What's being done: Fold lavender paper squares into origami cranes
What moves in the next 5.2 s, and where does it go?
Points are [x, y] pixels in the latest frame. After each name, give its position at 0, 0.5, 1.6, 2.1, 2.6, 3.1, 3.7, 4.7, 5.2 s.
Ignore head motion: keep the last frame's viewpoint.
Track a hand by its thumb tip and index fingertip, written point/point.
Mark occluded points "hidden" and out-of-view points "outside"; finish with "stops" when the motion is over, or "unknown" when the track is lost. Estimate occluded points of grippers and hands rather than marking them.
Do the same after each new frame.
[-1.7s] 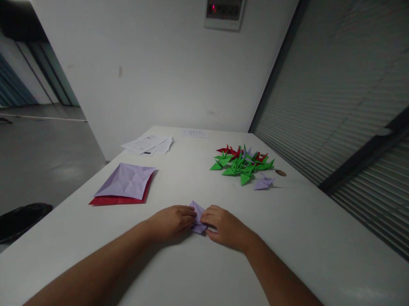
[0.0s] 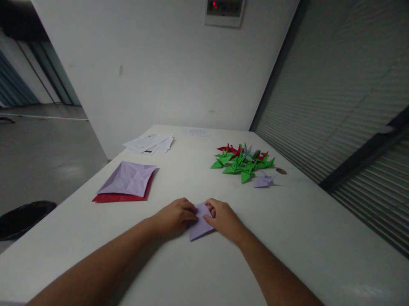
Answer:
folded lavender origami paper: [200, 222] [201, 221] [200, 216] [202, 215] [201, 215] [199, 216] [200, 209] stops
right hand: [206, 216]/[203, 208] [220, 230]/[202, 219] [206, 214]/[207, 217] [208, 215]/[210, 219] [208, 215]/[210, 213] [206, 216]/[201, 210] [207, 216]/[206, 214] [208, 208]/[206, 196] [207, 211]/[197, 206]

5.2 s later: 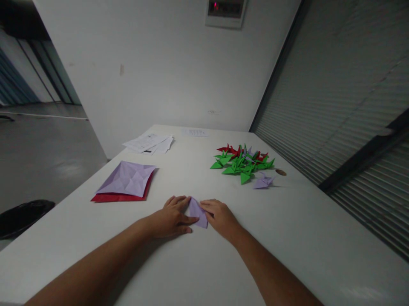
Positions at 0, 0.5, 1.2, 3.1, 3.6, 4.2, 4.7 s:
folded lavender origami paper: [197, 212] [197, 213] [197, 216] [198, 215] [200, 215] [197, 203] [199, 206]
left hand: [190, 233]/[199, 221] [189, 230]/[198, 221] [191, 229]/[198, 221] [194, 219]/[198, 222] [196, 222]/[202, 214] [200, 210]/[196, 203] [201, 221]/[202, 208]
right hand: [206, 212]/[196, 207] [205, 215]/[194, 212] [206, 221]/[195, 215] [202, 233]/[197, 223] [205, 216]/[200, 216] [204, 207]/[201, 196] [201, 205]/[202, 205]

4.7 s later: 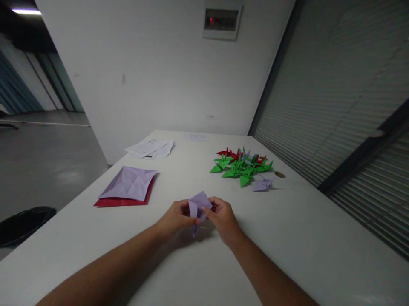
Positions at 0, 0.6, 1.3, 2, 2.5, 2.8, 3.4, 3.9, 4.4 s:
left hand: [201, 223]/[202, 210] [199, 212]/[194, 210] [197, 212]/[191, 204] [194, 206]/[189, 197] [193, 208]/[194, 205] [190, 207]/[191, 202] [196, 210]/[187, 211] [193, 219]/[192, 204] [193, 223]/[194, 203]
right hand: [201, 207]/[202, 207] [196, 212]/[198, 207] [198, 209]/[201, 200] [199, 213]/[198, 205] [204, 214]/[201, 208] [207, 215]/[203, 210] [202, 213]/[203, 208] [206, 209]/[207, 204] [206, 209]/[206, 205]

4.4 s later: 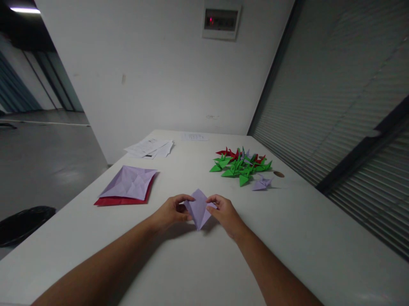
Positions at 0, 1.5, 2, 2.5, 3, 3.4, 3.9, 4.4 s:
left hand: [193, 221]/[194, 202] [192, 214]/[193, 201] [192, 213]/[193, 202] [191, 205]/[188, 205] [190, 202]/[187, 204] [190, 202]/[187, 204] [190, 214]/[190, 201] [188, 212]/[188, 207]
right hand: [206, 207]/[206, 203] [206, 208]/[206, 203] [205, 207]/[206, 203] [201, 220]/[203, 205] [201, 221]/[203, 205] [205, 216]/[205, 207] [206, 210]/[206, 207] [210, 213]/[204, 211]

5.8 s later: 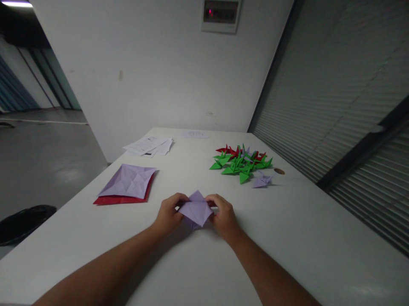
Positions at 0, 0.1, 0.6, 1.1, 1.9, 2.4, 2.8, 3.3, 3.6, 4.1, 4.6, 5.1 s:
folded lavender origami paper: [196, 209] [196, 209] [196, 210] [196, 210] [196, 211] [196, 215] [196, 218] [197, 219] [197, 218] [197, 217] [198, 211] [198, 210]
left hand: [187, 209]/[189, 202] [187, 209]/[189, 203] [190, 207]/[189, 203] [187, 209]/[188, 202] [188, 208]/[188, 201] [187, 207]/[188, 205] [187, 210]/[190, 208] [188, 210]/[186, 213] [188, 212]/[188, 215] [189, 209]/[192, 205] [187, 228]/[194, 228] [189, 226]/[196, 225]
right hand: [206, 208]/[204, 204] [205, 207]/[204, 203] [206, 206]/[205, 203] [205, 207]/[204, 202] [201, 207]/[205, 199] [203, 206]/[203, 206] [206, 210]/[206, 212] [203, 211]/[205, 216] [202, 211]/[205, 215] [203, 209]/[206, 216] [202, 209]/[205, 215] [204, 205]/[207, 211]

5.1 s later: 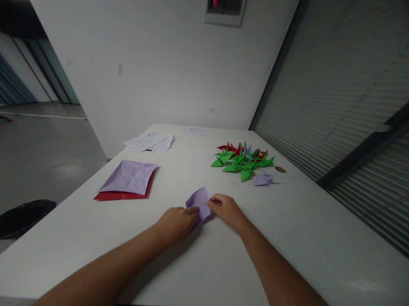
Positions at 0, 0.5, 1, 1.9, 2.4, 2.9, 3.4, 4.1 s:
folded lavender origami paper: [200, 207] [200, 207] [202, 209] [204, 214] [204, 217] stops
left hand: [191, 223]/[198, 222] [192, 223]/[196, 220] [191, 222]/[201, 220] [188, 225]/[203, 227] [192, 223]/[202, 227] [192, 226]/[202, 230] [193, 230]/[199, 232] [191, 237]/[196, 234]
right hand: [206, 202]/[209, 208] [212, 212]/[208, 213] [211, 216]/[212, 214] [211, 221]/[208, 220] [213, 215]/[212, 219] [212, 215]/[212, 214] [211, 218]/[212, 213] [214, 215]/[219, 204]

